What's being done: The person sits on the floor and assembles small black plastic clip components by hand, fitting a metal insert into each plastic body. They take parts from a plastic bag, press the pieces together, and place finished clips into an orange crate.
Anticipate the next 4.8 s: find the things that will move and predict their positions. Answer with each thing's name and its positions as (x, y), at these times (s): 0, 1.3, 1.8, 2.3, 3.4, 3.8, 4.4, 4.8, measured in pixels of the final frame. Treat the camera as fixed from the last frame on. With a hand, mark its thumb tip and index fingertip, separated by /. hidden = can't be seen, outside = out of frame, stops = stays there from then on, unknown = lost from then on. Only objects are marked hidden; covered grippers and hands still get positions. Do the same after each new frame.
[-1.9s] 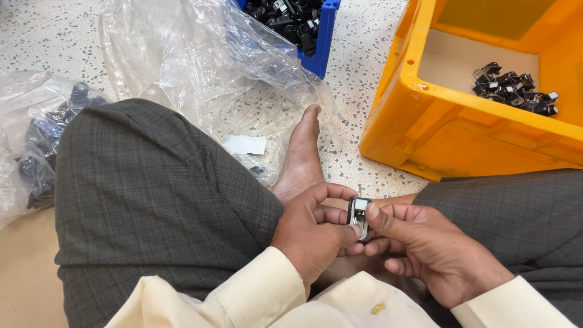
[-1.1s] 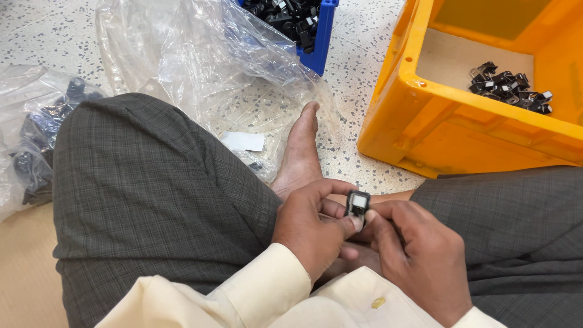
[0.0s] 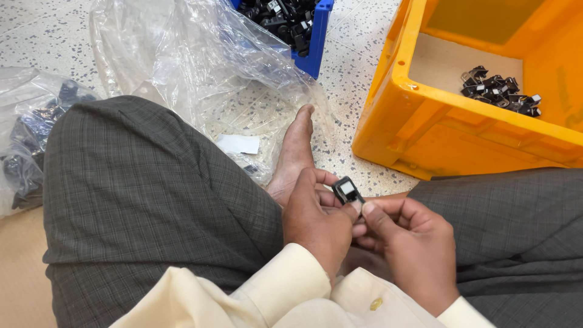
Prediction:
black clip with metal insert and white tip: (348, 194) (359, 190) (371, 189) (372, 191) (368, 192) (361, 187) hidden hidden
left hand: (355, 208)/(338, 185) (364, 196)/(353, 185) (364, 192)/(364, 190) (357, 187)/(361, 196) (355, 192)/(356, 189) (356, 196)/(352, 185) (293, 152)/(294, 145) (247, 163)/(250, 155)
right hand: (370, 205)/(365, 205) (377, 199)/(375, 196) (382, 191)/(377, 194) (379, 202)/(372, 211) (388, 189)/(380, 183) (385, 187)/(379, 186) outside (483, 60)/(488, 38)

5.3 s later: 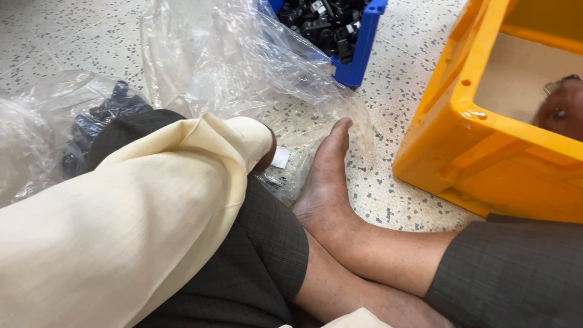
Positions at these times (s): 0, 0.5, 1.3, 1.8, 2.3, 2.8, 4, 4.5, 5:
metal insert with black body and white tip: hidden (580, 190) (545, 213) (467, 229) (423, 249) (400, 237) (378, 237) stops
black plastic clip cover: hidden hidden hidden (312, 162) (346, 227) (350, 233) (367, 253) (369, 242) (369, 241)
left hand: (256, 189)/(262, 183) (271, 192)/(273, 188) (292, 163)/(286, 161) (313, 173)/(310, 171) (334, 236)/(333, 139) (342, 226)/(339, 134) (359, 234)/(368, 227) (363, 258)/(371, 227) (373, 249)/(367, 227)
right hand: (366, 124)/(316, 141) (556, 109)/(545, 82) (569, 219)/(557, 211) (491, 225)/(468, 225) (439, 250)/(431, 239) (405, 245)/(410, 224) (379, 243)/(387, 226) (388, 235)/(389, 228) (386, 240)/(385, 226)

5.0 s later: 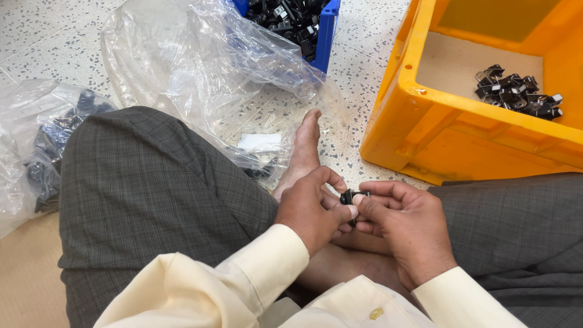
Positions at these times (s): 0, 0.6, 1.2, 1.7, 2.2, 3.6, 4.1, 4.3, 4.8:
metal insert with black body and white tip: (355, 198) (350, 200) (337, 206) (350, 192) (343, 194) (340, 203) (341, 197) (331, 189) (346, 193)
black plastic clip cover: (348, 204) (336, 212) (333, 219) (336, 207) (340, 195) (339, 208) (340, 203) (335, 193) (344, 195)
left hand: (353, 210)/(345, 192) (332, 199)/(307, 107) (319, 190)/(307, 107) (331, 194)/(337, 190) (326, 212)/(332, 185) (337, 218)/(335, 189) (339, 212)/(334, 188) (341, 200)/(329, 180) (355, 202)/(343, 184)
right hand: (362, 201)/(360, 191) (354, 205)/(355, 192) (338, 211)/(338, 192) (349, 194)/(346, 188) (357, 193)/(355, 189) (352, 207)/(352, 212) (351, 207)/(345, 210) (352, 210)/(352, 196) (371, 200)/(367, 201)

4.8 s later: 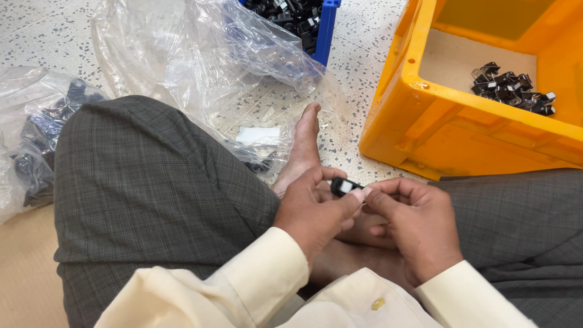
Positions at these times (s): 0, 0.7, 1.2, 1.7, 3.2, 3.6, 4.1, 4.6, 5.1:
metal insert with black body and white tip: (347, 188) (353, 185) (359, 184) (357, 187) (360, 186) (348, 164) hidden hidden hidden
black plastic clip cover: (345, 190) (352, 185) (357, 183) (354, 186) (360, 192) (347, 170) hidden hidden hidden
left hand: (357, 197)/(344, 178) (354, 187)/(345, 175) (356, 185)/(345, 183) (352, 189)/(344, 179) (339, 174)/(349, 190) (322, 156)/(324, 161) (240, 108)/(238, 102) (232, 113)/(228, 106) (247, 102)/(219, 97)
right hand: (372, 194)/(367, 195) (378, 188)/(374, 190) (374, 186)/(371, 195) (370, 192)/(366, 198) (385, 185)/(380, 182) (364, 148)/(362, 151) (319, 36)/(270, 63) (332, 105)/(286, 139) (525, 23)/(533, 8)

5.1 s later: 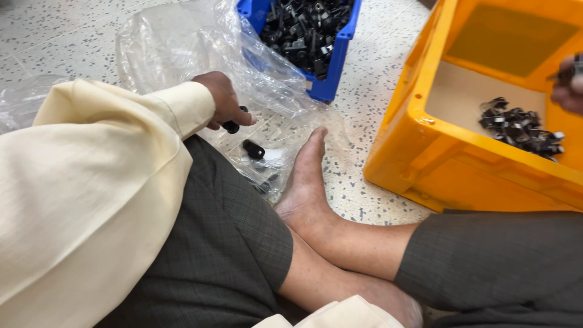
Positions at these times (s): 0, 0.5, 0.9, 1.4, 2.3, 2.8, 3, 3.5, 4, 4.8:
metal insert with black body and white tip: (570, 70) (497, 230) (492, 227) (473, 237) (374, 233) (374, 227) (379, 217) (371, 216) (357, 215) (365, 218)
black plastic clip cover: (234, 122) (316, 144) (342, 231) (334, 237) (363, 249) (363, 236) (363, 231) (363, 217) (348, 218) (364, 222)
left hand: (253, 123)/(227, 117) (313, 128)/(306, 138) (335, 224)/(338, 213) (335, 210)/(338, 202) (352, 226)/(354, 237) (364, 230)/(364, 218) (359, 223)/(367, 215) (355, 223)/(357, 208) (352, 237)/(340, 212) (363, 232)/(354, 209)
right hand: (527, 69)/(536, 54) (495, 241)/(501, 222) (491, 240)/(503, 222) (470, 249)/(475, 226) (371, 239)/(382, 228) (374, 234)/(381, 225) (384, 223)/(383, 221) (382, 219)/(382, 218) (372, 223)/(374, 218) (385, 220)/(368, 227)

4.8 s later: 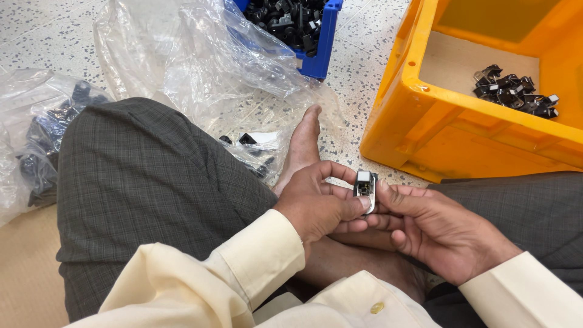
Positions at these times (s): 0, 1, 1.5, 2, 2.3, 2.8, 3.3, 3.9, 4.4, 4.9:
metal insert with black body and white tip: (365, 190) (358, 203) (358, 202) (355, 201) (359, 204) (348, 198) (356, 223) (346, 223) (355, 219) (361, 204)
black plastic clip cover: (365, 194) (358, 204) (356, 205) (356, 204) (356, 207) (350, 201) (355, 224) (345, 224) (353, 219) (361, 205)
left hand: (364, 204)/(354, 183) (356, 217)/(355, 187) (354, 215)/(354, 189) (357, 212)/(356, 185) (355, 222)/(353, 193) (353, 210)/(347, 180) (360, 196)/(361, 200) (344, 199)/(345, 205) (356, 203)/(347, 201) (346, 191)/(340, 194)
right hand: (385, 189)/(370, 198) (369, 203)/(369, 207) (376, 209)/(364, 213) (375, 218)/(365, 221) (374, 217)/(365, 220) (380, 214)/(362, 221) (376, 224)/(366, 228) (357, 233)/(363, 227) (372, 226)/(368, 228) (379, 224)/(379, 218)

